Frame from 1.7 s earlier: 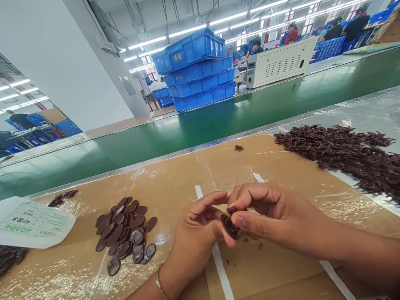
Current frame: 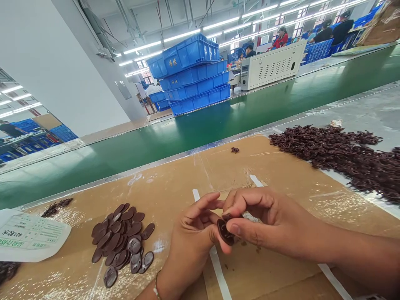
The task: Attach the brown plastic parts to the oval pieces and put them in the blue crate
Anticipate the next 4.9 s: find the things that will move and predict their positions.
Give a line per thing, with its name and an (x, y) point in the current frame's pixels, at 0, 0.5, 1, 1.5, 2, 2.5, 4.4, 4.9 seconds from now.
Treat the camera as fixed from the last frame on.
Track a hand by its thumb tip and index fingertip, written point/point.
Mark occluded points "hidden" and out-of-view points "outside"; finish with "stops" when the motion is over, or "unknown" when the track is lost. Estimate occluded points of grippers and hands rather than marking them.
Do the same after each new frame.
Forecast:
brown oval plastic piece: (224, 233) (224, 233) (223, 233) (224, 233) (224, 233) (228, 221) outside hidden
small brown legged plastic part: (227, 223) (227, 223) (226, 223) (226, 223) (226, 223) (232, 215) outside hidden
right hand: (225, 227)/(241, 232) (225, 227)/(239, 234) (224, 229)/(240, 236) (223, 226)/(240, 234) (224, 228)/(239, 236) (229, 218)/(232, 220) outside unknown

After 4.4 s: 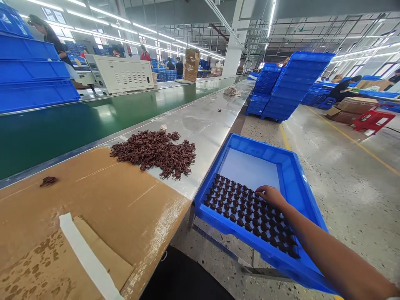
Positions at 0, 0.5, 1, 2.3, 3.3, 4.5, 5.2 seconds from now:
right hand: (255, 192)/(255, 190) (254, 172)/(252, 175) (136, 167)/(144, 165) outside outside outside unknown

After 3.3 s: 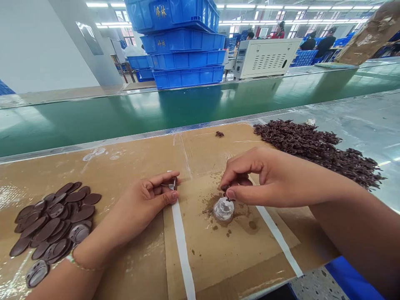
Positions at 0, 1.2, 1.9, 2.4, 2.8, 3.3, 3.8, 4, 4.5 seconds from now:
brown oval plastic piece: (175, 183) (177, 185) (199, 205) (199, 207) (198, 208) (196, 207) stops
small brown legged plastic part: (226, 191) (228, 184) (211, 193) (206, 200) (203, 202) (200, 201) stops
left hand: (183, 190)/(178, 176) (186, 194)/(182, 175) (211, 222)/(207, 186) (213, 223)/(211, 184) (213, 222)/(210, 190) (211, 216)/(207, 185) (210, 217)/(206, 184) stops
right hand: (234, 194)/(222, 199) (228, 184)/(223, 187) (211, 191)/(209, 192) (207, 204)/(202, 204) (206, 208)/(202, 211) (199, 208)/(200, 213) (199, 206)/(202, 220) (197, 207)/(200, 221) (197, 204)/(198, 219)

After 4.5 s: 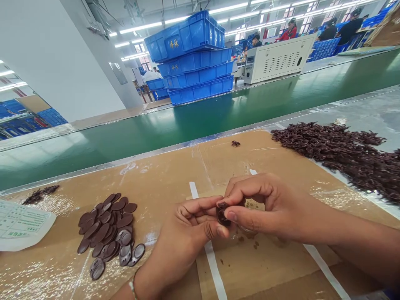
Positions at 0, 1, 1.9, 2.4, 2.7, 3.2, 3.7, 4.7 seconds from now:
left hand: (237, 228)/(229, 193) (235, 231)/(227, 196) (235, 230)/(229, 201) stops

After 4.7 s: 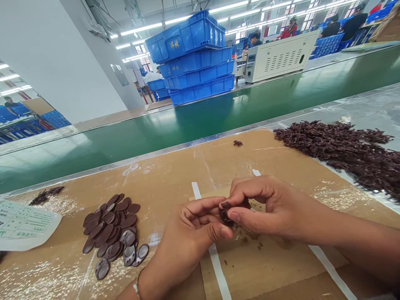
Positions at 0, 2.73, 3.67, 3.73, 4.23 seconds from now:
brown oval plastic piece: (225, 215) outside hidden hidden hidden
small brown legged plastic part: (228, 209) outside hidden hidden hidden
brown oval plastic piece: hidden hidden hidden (191, 181) (206, 189)
right hand: (227, 214)/(233, 224) outside (333, 159)/(334, 157) (326, 160)/(327, 156) (308, 145)/(306, 146)

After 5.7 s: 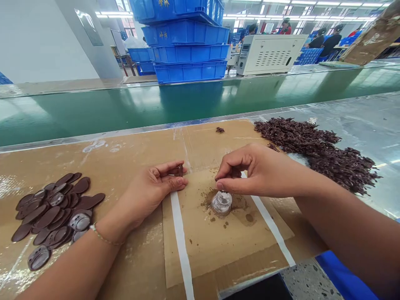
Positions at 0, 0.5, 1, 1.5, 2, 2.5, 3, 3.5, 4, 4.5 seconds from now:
brown oval plastic piece: (178, 171) (179, 171) (178, 171) (179, 172) (178, 173) (189, 177) (187, 178) (193, 179) (205, 189) (204, 189)
small brown legged plastic part: (219, 185) (218, 186) (218, 186) (220, 189) (219, 188) (231, 175) (237, 164) (235, 160) (220, 175) (210, 182)
left hand: (192, 177)/(186, 163) (191, 177)/(185, 164) (192, 177)/(185, 163) (192, 177)/(185, 164) (193, 178)/(185, 164) (202, 184)/(192, 167) (199, 183)/(191, 170) (205, 188)/(195, 166) (214, 202)/(209, 174) (217, 203)/(214, 174)
right hand: (219, 185)/(222, 188) (218, 189)/(219, 193) (217, 190)/(219, 192) (222, 191)/(222, 194) (223, 189)/(222, 193) (223, 169)/(226, 173) (234, 159)/(236, 160) (229, 156)/(230, 156) (216, 174)/(217, 170) (210, 185)/(208, 184)

